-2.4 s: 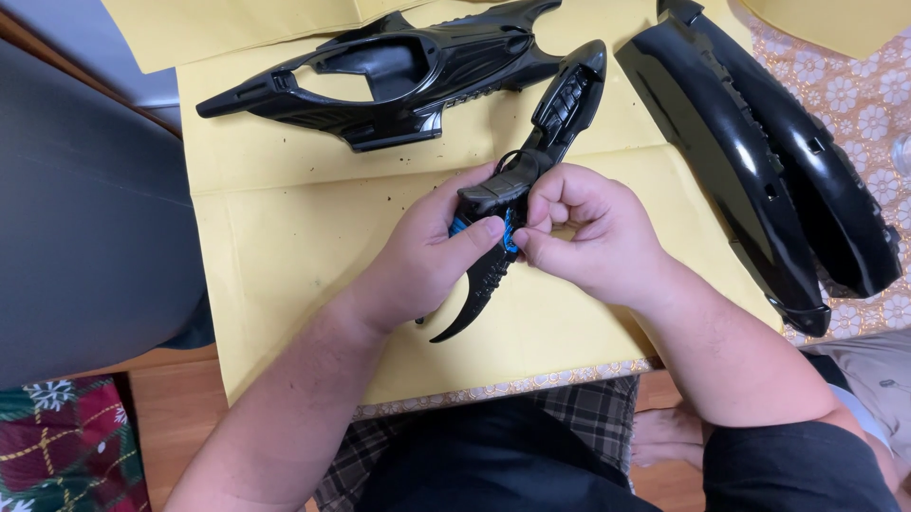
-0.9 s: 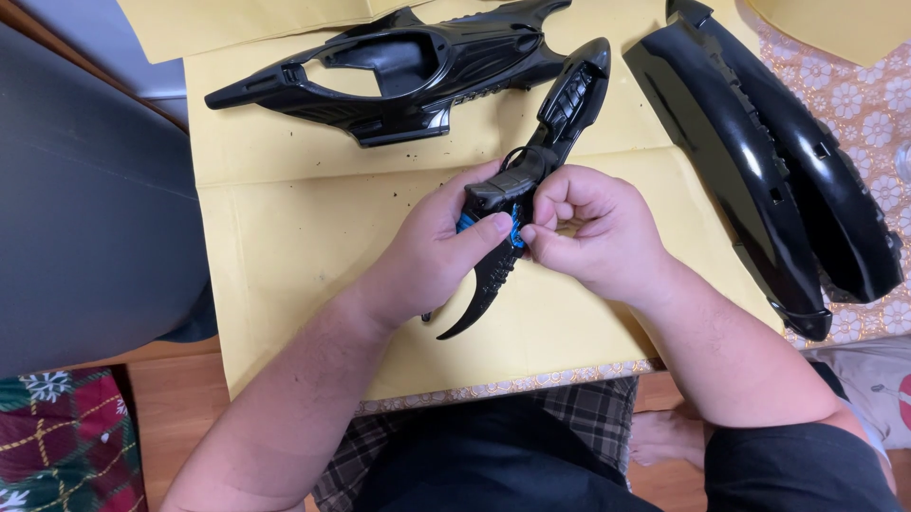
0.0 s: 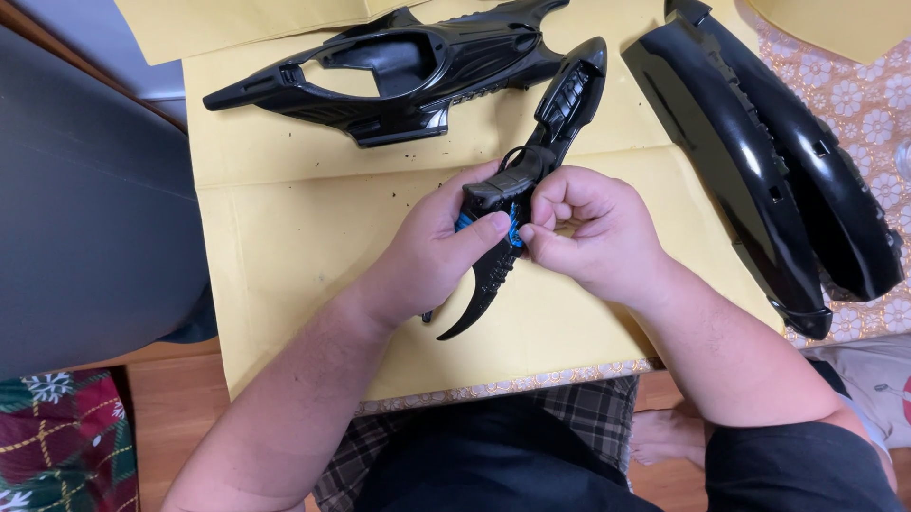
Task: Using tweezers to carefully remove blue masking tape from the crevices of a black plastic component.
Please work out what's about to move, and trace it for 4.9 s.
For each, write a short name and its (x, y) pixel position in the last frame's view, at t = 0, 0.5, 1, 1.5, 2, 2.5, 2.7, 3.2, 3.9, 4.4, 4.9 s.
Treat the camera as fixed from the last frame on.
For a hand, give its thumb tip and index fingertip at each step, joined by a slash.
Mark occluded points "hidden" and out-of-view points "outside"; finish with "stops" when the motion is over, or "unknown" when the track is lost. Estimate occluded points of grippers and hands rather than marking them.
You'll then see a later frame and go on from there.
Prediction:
black forked plastic component with blue tape: (514, 189) (514, 189) (513, 189) (514, 189) (513, 190) (516, 192) (514, 192) (513, 190) (514, 190) (515, 191) (520, 216)
right hand: (521, 231)/(536, 220) (522, 231)/(537, 220) (521, 232)/(535, 224) (520, 232)/(536, 223) (522, 233)/(534, 224) (521, 232)/(534, 223) (522, 231)/(534, 222) (522, 232)/(536, 224) (520, 229)/(532, 222) (523, 230)/(535, 222) (555, 229)/(556, 219)

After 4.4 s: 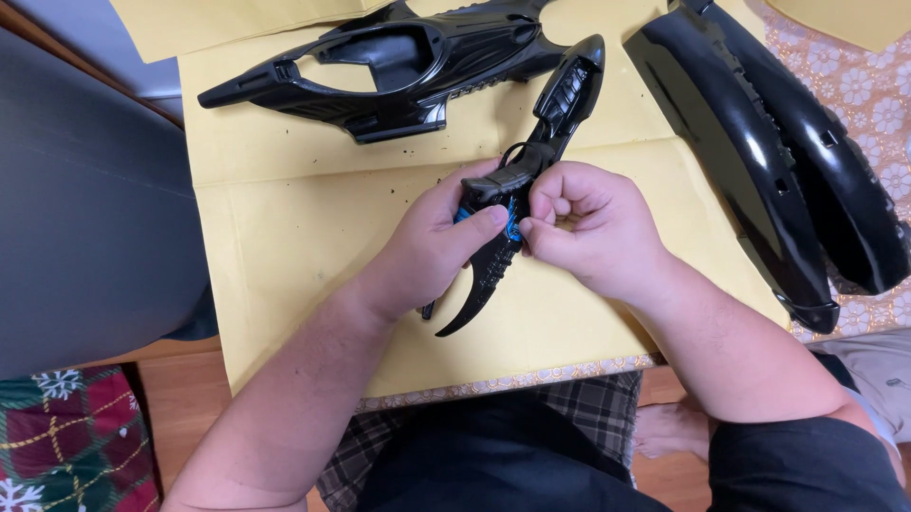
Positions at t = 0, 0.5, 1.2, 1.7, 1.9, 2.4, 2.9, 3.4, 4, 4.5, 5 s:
black forked plastic component with blue tape: (512, 185) (517, 211) (511, 173) (460, 197) (460, 199) (471, 196) (472, 197) stops
left hand: (501, 209)/(509, 161) (496, 214)/(520, 176) (462, 199)/(503, 197) (442, 187)/(434, 127) (446, 174)/(451, 135) (489, 202)/(470, 150) (490, 203)/(470, 154) (496, 212)/(469, 160) (499, 219)/(478, 163) stops
right hand: (521, 225)/(533, 216) (552, 224)/(553, 213) (540, 219)/(574, 176) (488, 270)/(493, 217) (510, 259)/(508, 241) (496, 246)/(487, 236) (502, 242)/(493, 244) (506, 231)/(496, 243) (518, 244)/(511, 250) (520, 246)/(508, 251) (513, 242)/(506, 248)

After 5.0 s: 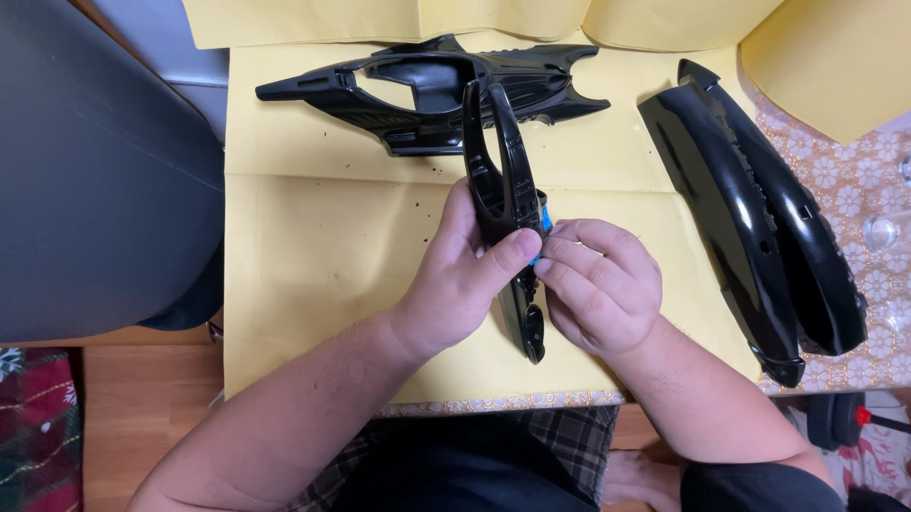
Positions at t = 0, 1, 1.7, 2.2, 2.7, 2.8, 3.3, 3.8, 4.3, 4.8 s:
black forked plastic component with blue tape: (514, 220) (491, 220) (497, 212) (504, 220) stops
curved metal tweezers: hidden hidden (679, 232) (687, 244) (608, 223) (600, 222) (594, 223) (592, 218) stops
left hand: (534, 236)/(516, 187) (470, 172)/(498, 165) (488, 174)/(490, 170) (503, 193)/(500, 176) (506, 195)/(503, 180) (505, 196)/(504, 185) (507, 201)/(505, 174) stops
right hand: (543, 263)/(536, 267) (561, 245)/(576, 245) (709, 201)/(666, 219) (749, 170)/(699, 181) (640, 214)/(622, 210) (643, 204)/(616, 204) (640, 222)/(616, 212) (643, 211)/(616, 206) stops

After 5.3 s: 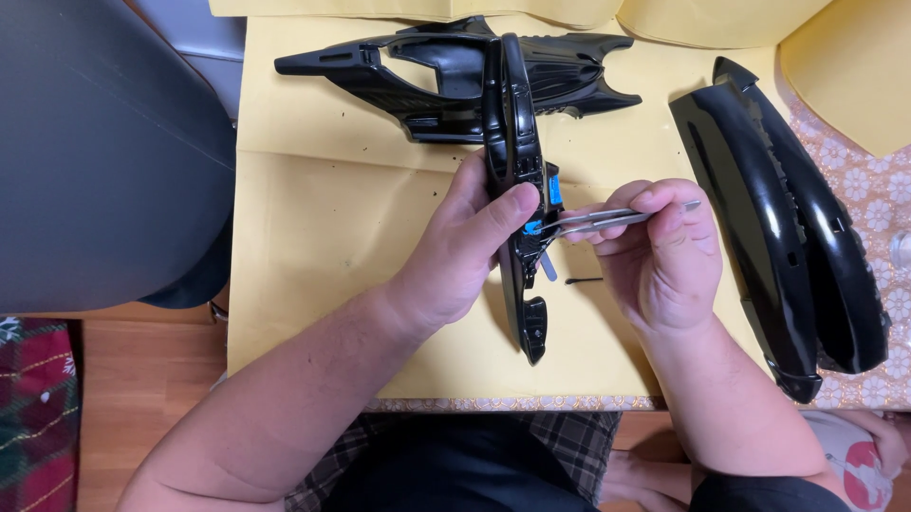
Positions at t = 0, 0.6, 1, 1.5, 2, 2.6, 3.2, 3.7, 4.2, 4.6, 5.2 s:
curved metal tweezers: (621, 216) (620, 215) (616, 217) (645, 236) (634, 217) (615, 216) stops
left hand: (530, 190)/(525, 170) (525, 184)/(527, 174) (529, 188)/(531, 173) (512, 170)/(548, 186) (522, 177)/(540, 182) (524, 172)/(538, 178) (526, 172)/(541, 180) (523, 174)/(538, 180) (527, 175)/(535, 180) (531, 187)/(539, 181) (537, 196)/(538, 180)
right hand: (668, 212)/(639, 205) (667, 211)/(642, 207) (663, 210)/(635, 210) (660, 243)/(659, 228) (651, 228)/(647, 209) (634, 232)/(628, 210) (636, 228)/(626, 210) (642, 224)/(637, 202) (640, 225)/(632, 206) (646, 224)/(638, 206) (638, 224)/(634, 209)

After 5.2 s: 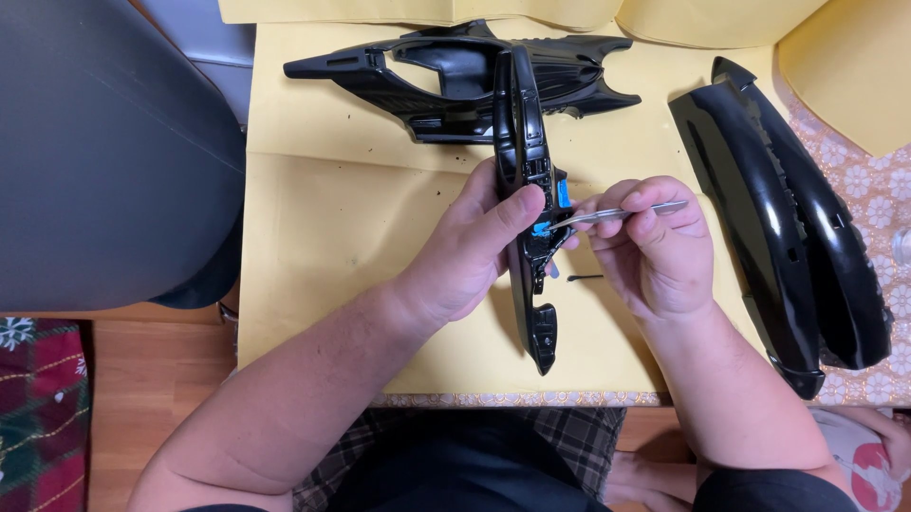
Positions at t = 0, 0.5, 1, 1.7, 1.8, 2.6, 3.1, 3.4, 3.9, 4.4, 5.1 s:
curved metal tweezers: (616, 213) (622, 220) (619, 219) (619, 218) (620, 220) (620, 223) (623, 227) (647, 227) (670, 235) (639, 223) (625, 210)
left hand: (537, 194)/(538, 179) (528, 188)/(538, 184) (533, 194)/(538, 185) (539, 198)/(541, 186) (540, 199)/(544, 185) (541, 205)/(540, 187) (541, 203)/(542, 185) (508, 169)/(568, 187) (505, 162)/(572, 174) (515, 172)/(554, 184) (535, 184)/(534, 178)
right hand: (636, 221)/(632, 206) (646, 227)/(638, 211) (641, 229)/(632, 213) (639, 226)/(632, 213) (639, 227)/(632, 214) (641, 230)/(632, 217) (648, 235)/(635, 223) (655, 239)/(660, 219) (680, 245)/(676, 228) (639, 237)/(645, 207) (631, 218)/(639, 190)

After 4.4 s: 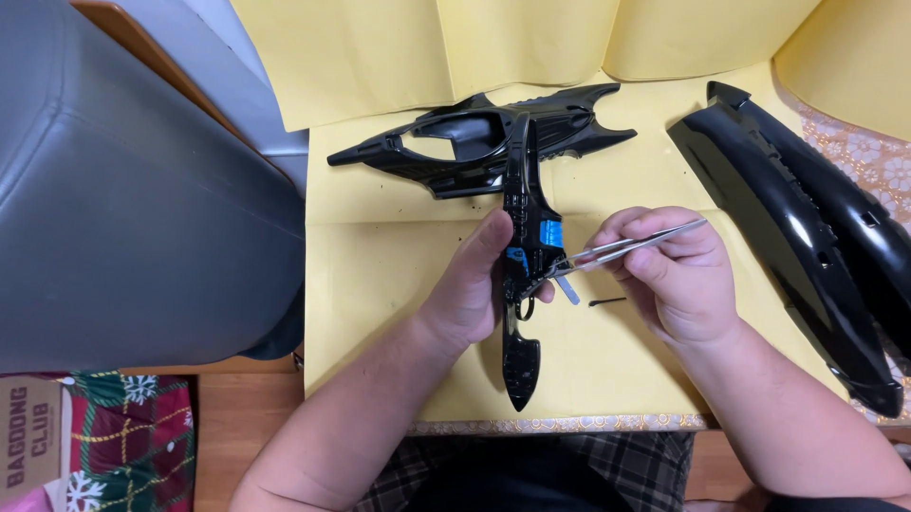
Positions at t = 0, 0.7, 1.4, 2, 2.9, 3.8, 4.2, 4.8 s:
curved metal tweezers: (631, 245) (620, 233) (616, 234) (618, 236) (612, 237) (619, 238) stops
left hand: (507, 213)/(551, 218) (522, 222)/(531, 216) (527, 226)/(529, 214) (524, 221)/(531, 212) (524, 222)/(531, 219) (527, 228)/(530, 213) stops
right hand: (633, 257)/(633, 229) (627, 240)/(630, 214) (623, 239)/(626, 216) (622, 243)/(628, 220) (617, 241)/(619, 226) (625, 246)/(629, 226) (628, 247)/(631, 227) (621, 251)/(627, 233)

